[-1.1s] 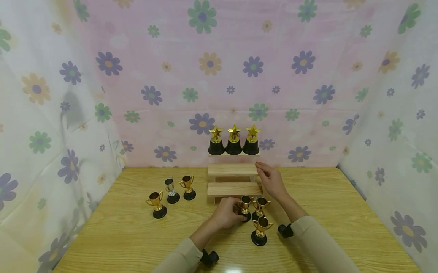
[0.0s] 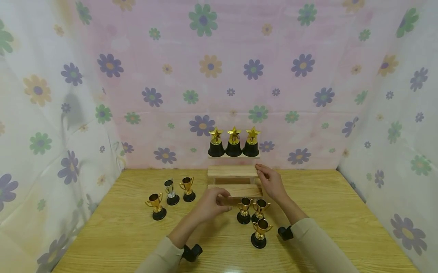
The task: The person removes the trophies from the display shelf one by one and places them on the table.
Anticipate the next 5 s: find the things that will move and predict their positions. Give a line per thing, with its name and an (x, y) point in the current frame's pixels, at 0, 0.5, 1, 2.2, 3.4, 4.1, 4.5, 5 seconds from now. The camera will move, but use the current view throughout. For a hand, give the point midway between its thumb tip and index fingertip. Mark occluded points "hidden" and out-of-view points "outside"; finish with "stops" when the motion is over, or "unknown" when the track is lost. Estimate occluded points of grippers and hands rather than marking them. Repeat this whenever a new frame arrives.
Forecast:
left hand: (227, 203) (220, 187) (213, 171) (212, 146) (212, 145) (211, 149) stops

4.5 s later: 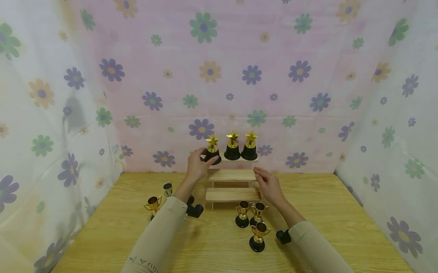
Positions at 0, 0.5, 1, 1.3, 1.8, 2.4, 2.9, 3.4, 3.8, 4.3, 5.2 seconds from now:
gold star trophy with black base: (213, 150) (212, 152) (211, 154) (209, 156) (210, 160) (211, 167) (211, 174) (211, 180) (212, 187) (216, 196) (222, 209)
left hand: (209, 153) (209, 155) (207, 157) (207, 159) (207, 163) (208, 169) (208, 175) (207, 181) (208, 188) (213, 196) (219, 212)

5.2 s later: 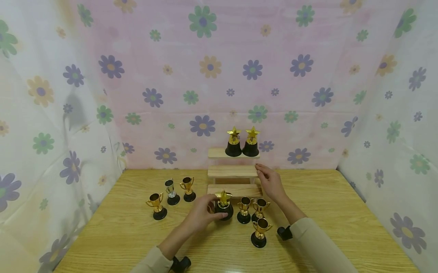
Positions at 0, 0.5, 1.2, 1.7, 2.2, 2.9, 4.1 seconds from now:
gold star trophy with black base: (224, 206) (224, 211) (225, 214) stops
left hand: (220, 209) (221, 213) (222, 217) (220, 217) (211, 208) (205, 189) (223, 156)

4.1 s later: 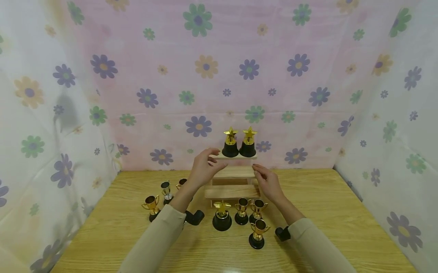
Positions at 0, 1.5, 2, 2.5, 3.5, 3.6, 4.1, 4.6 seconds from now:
gold star trophy with black base: (231, 143) (230, 143) (230, 143) (231, 143) (227, 143) (226, 142) (222, 143) (218, 147)
left hand: (219, 157) (225, 146) (226, 146) (226, 146) (224, 145) (223, 145) (219, 147) (216, 150)

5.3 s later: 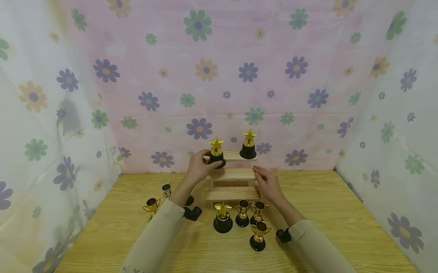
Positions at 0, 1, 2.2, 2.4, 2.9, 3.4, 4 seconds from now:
gold star trophy with black base: (216, 153) (212, 165) (201, 190) (200, 194) (197, 199) (197, 205) (199, 211)
left hand: (213, 157) (208, 168) (197, 192) (196, 196) (194, 201) (193, 207) (195, 213)

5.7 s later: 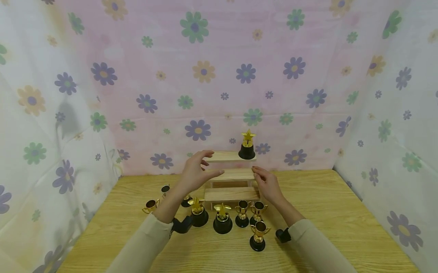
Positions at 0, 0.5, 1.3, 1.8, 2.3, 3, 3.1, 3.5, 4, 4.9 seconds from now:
gold star trophy with black base: (247, 145) (247, 145) (247, 145) (247, 145) (248, 145) (248, 144) (247, 143) (244, 142) (239, 144) (236, 149)
left hand: (215, 161) (225, 152) (239, 147) (242, 148) (243, 149) (244, 148) (243, 147) (240, 146) (235, 146) (233, 153)

